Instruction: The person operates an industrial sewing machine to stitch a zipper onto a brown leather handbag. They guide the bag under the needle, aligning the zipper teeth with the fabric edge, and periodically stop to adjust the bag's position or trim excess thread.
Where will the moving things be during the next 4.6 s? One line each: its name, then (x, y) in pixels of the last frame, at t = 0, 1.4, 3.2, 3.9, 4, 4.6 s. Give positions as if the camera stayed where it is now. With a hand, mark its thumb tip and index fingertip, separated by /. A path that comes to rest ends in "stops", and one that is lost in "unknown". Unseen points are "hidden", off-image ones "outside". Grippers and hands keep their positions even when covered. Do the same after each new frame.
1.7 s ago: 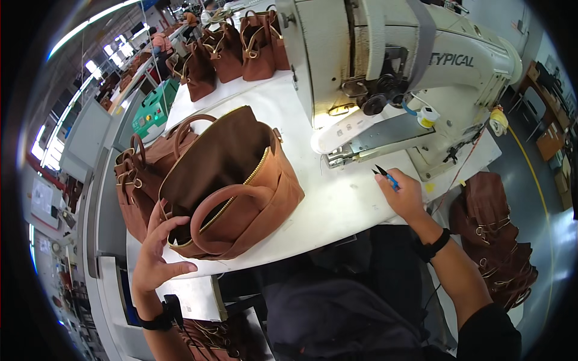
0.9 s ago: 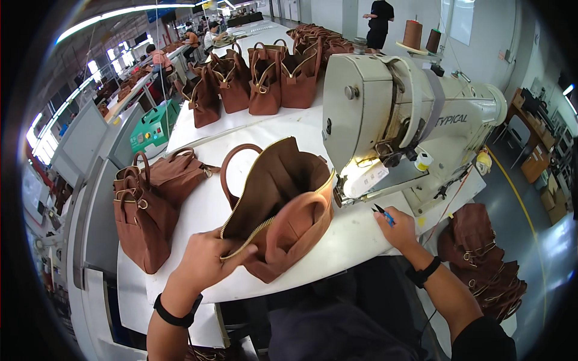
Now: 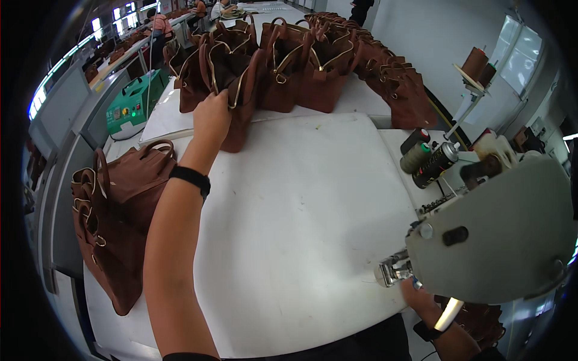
brown leather handbag: (110, 248) (110, 248) (283, 293) (352, 328) (356, 329) (344, 324)
blue thread snips: (416, 282) (408, 248) (408, 251) (413, 256) stops
right hand: (400, 281)/(403, 276) (400, 250)/(405, 243) (401, 252)/(403, 242) (321, 351)/(304, 336) (328, 349)/(310, 332) (335, 320)/(298, 311)

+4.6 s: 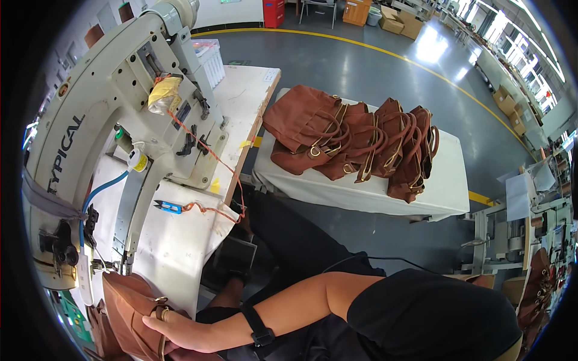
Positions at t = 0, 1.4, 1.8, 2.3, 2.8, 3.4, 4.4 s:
brown leather handbag: (134, 316) (118, 322) (111, 312) (97, 292) (100, 295) (102, 303) (100, 305)
left hand: (164, 360)/(156, 339) (133, 332)/(128, 310) (98, 302)/(97, 283) (85, 265)/(84, 247) (82, 270)/(82, 248) (94, 279)/(90, 255) (112, 295)/(105, 271)
right hand: (143, 314)/(142, 321) (167, 302)/(158, 294) (138, 238)/(128, 232) (116, 228)/(116, 223) (111, 241)/(115, 236) (115, 248)/(116, 241) (121, 255)/(120, 249)

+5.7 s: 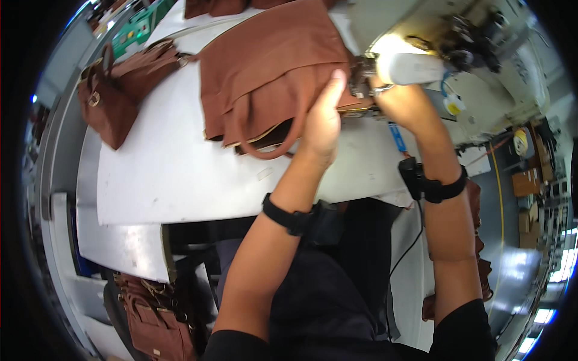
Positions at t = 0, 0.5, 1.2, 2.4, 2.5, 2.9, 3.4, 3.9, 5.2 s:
brown leather handbag: (271, 81) (264, 76) (275, 98) (284, 101) (280, 99) (297, 86) (303, 86) (310, 89) (285, 68)
left hand: (336, 72)/(347, 62) (332, 73)/(333, 65) (319, 84)/(319, 76) (318, 90)/(317, 82) (313, 99)/(317, 94) (342, 135)/(327, 127) (312, 93)/(302, 96) (326, 101)/(316, 78) (306, 116)/(347, 102)
right hand: (366, 76)/(363, 71) (344, 69)/(341, 65) (348, 72)/(348, 77) (360, 80)/(370, 82) (358, 82)/(370, 80) (357, 79)/(370, 81) (354, 83)/(367, 78) (359, 81)/(372, 81) unknown

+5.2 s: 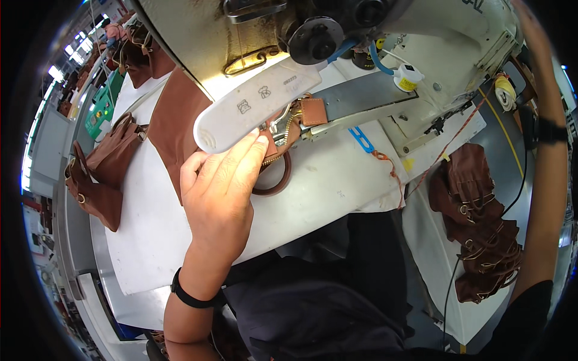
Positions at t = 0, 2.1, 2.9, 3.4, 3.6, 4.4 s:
brown leather handbag: (194, 135) (233, 139) (205, 140) (224, 139) (218, 140) (189, 144)
left hand: (237, 169)/(268, 140) (241, 169)/(253, 142) (242, 168)/(261, 142) (246, 169)/(260, 146) (248, 169)/(261, 146) (242, 159)/(255, 138)

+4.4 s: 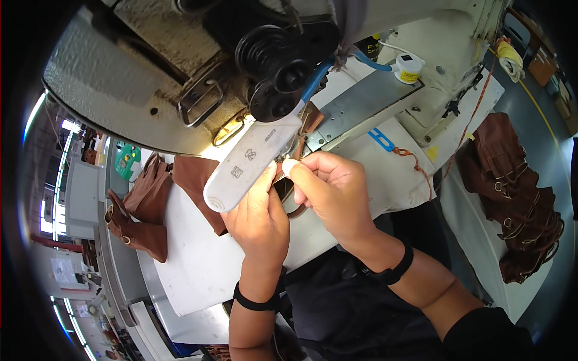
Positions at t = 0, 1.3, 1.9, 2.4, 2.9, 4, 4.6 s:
brown leather handbag: (212, 185) (215, 183) (209, 183) (213, 185) (226, 182) (211, 174) (204, 177)
left hand: (264, 186)/(270, 166) (273, 179)/(275, 173) (269, 175)/(271, 168) (267, 175)/(269, 165) (264, 157)/(266, 133) (267, 188)/(264, 175) (262, 189)/(261, 173)
right hand: (290, 166)/(289, 178) (291, 143)/(292, 154) (291, 143)/(290, 149) (288, 142)/(287, 146) (294, 172)/(294, 186) unknown

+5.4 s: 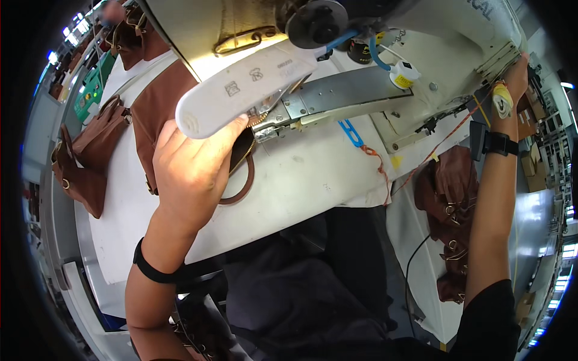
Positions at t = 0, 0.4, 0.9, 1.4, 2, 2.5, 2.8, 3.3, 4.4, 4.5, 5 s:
brown leather handbag: (172, 122) (172, 117) (173, 117) (182, 154) (210, 214) (224, 223) (235, 230) (244, 232) (240, 231) (240, 230) (235, 226)
left hand: (217, 141)/(238, 123) (227, 137)/(244, 117) (229, 140)/(239, 125) (232, 101)/(244, 77) (222, 114)/(222, 102) (239, 135)/(242, 127) (237, 125)/(241, 129) (234, 124)/(237, 125) (234, 120)/(238, 120) (236, 121)/(240, 118) (236, 111)/(246, 103)
right hand: (525, 56)/(506, 48) (522, 58)/(504, 48) (521, 60)/(503, 50) (517, 40)/(510, 39) (334, 123)/(320, 115) (272, 109)/(269, 122) (299, 122)/(291, 116) (276, 178)/(259, 157) (273, 190)/(265, 182) (275, 193)/(267, 185) (269, 180)/(277, 201)

